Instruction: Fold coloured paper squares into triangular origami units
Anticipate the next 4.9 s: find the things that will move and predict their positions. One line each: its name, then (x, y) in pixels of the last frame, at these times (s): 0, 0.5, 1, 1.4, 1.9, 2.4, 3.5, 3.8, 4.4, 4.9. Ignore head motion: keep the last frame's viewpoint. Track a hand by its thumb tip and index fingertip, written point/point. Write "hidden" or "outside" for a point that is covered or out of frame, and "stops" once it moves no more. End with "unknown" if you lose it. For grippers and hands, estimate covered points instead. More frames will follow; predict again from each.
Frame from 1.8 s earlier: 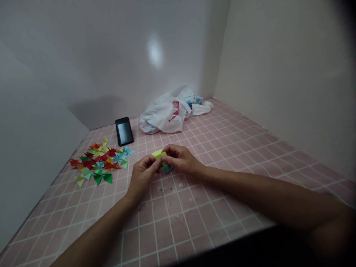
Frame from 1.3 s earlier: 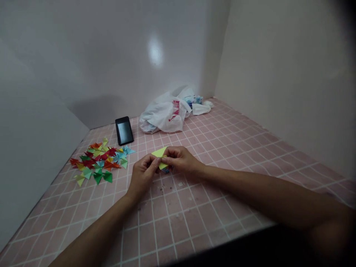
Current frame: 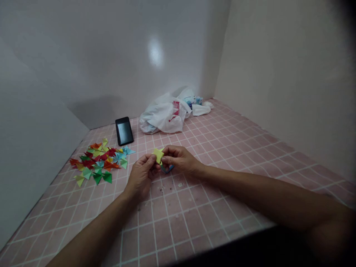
left hand: (157, 156)/(157, 159) (160, 158)/(157, 158) (159, 159)/(154, 157) (160, 159)/(153, 157) (161, 160)/(153, 156) (159, 161)/(161, 163) (160, 161)/(157, 155) (161, 162)/(156, 154) (160, 161)/(157, 150) (160, 162)/(159, 148)

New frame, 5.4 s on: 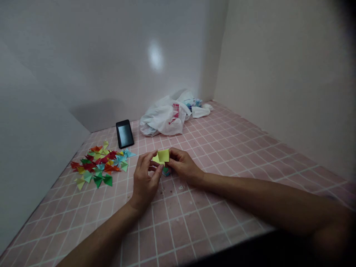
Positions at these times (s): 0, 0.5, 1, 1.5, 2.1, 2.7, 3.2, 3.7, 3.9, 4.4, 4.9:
left hand: (161, 164)/(159, 152) (162, 165)/(161, 150) (162, 165)/(162, 149) (163, 166)/(163, 151) (163, 167)/(163, 149) (163, 164)/(161, 152) (160, 162)/(156, 154) (160, 162)/(158, 157) (160, 162)/(157, 159) (160, 164)/(161, 165) (162, 164)/(162, 165)
right hand: (162, 160)/(165, 161) (164, 160)/(164, 159) (163, 160)/(164, 159) (163, 158)/(165, 157) (164, 157)/(166, 157) (163, 156)/(166, 158) (164, 159)/(165, 162) (167, 161)/(167, 165) (167, 162)/(167, 166) (166, 164)/(169, 168) (164, 165)/(169, 169)

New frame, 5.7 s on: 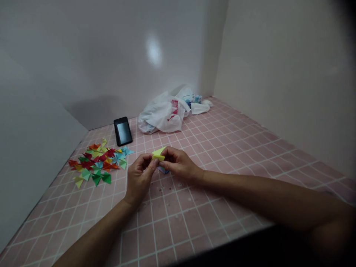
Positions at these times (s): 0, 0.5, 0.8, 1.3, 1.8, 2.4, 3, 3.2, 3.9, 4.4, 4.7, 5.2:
left hand: (157, 160)/(157, 160) (157, 159)/(157, 161) (154, 157)/(153, 160) (157, 158)/(155, 163) (162, 160)/(160, 165) (159, 160)/(157, 166) (159, 158)/(158, 160) (159, 159)/(156, 167) (154, 155)/(155, 161) (158, 158)/(155, 162) (160, 159)/(156, 159) (159, 160)/(153, 154)
right hand: (157, 163)/(162, 162) (158, 163)/(162, 164) (158, 163)/(161, 164) (159, 162)/(165, 167) (160, 159)/(164, 163) (158, 163)/(163, 165) (157, 162)/(162, 165) (157, 167)/(163, 170) (160, 162)/(166, 164) (162, 159)/(167, 163) (161, 158)/(166, 156) (160, 159)/(163, 156)

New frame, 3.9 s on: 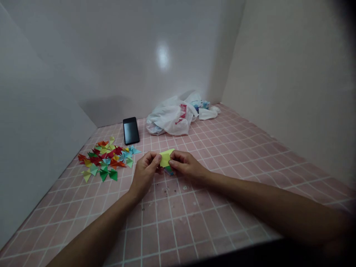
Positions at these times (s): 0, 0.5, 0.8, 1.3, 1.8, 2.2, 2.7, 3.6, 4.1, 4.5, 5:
left hand: (163, 155)/(163, 162) (167, 159)/(162, 163) (168, 160)/(163, 159) (167, 161)/(162, 155) (160, 157)/(157, 153) (166, 159)/(161, 156) (167, 160)/(164, 161) stops
right hand: (168, 163)/(174, 166) (170, 160)/(174, 165) (169, 160)/(174, 158) (168, 160)/(171, 158) (165, 156)/(168, 155) (164, 158)/(168, 157) (170, 160)/(171, 160) (171, 160)/(172, 161) (170, 161)/(170, 160) (172, 161)/(171, 163) (171, 160)/(170, 160)

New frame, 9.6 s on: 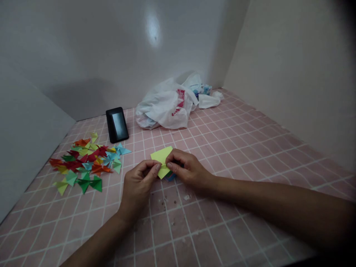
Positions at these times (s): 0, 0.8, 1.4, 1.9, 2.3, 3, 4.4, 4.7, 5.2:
left hand: (161, 165)/(161, 167) (164, 168)/(163, 171) (163, 165)/(161, 166) (158, 164)/(153, 165) (161, 165)/(156, 165) (162, 167)/(159, 164) (159, 166)/(159, 163) (161, 163)/(161, 168) (161, 163)/(159, 166)
right hand: (168, 165)/(169, 169) (166, 167)/(170, 172) (168, 163)/(170, 169) (162, 175)/(162, 175) (167, 165)/(165, 164) (169, 166)/(166, 167) (168, 166)/(165, 171) (168, 166)/(164, 172) (168, 164)/(164, 167)

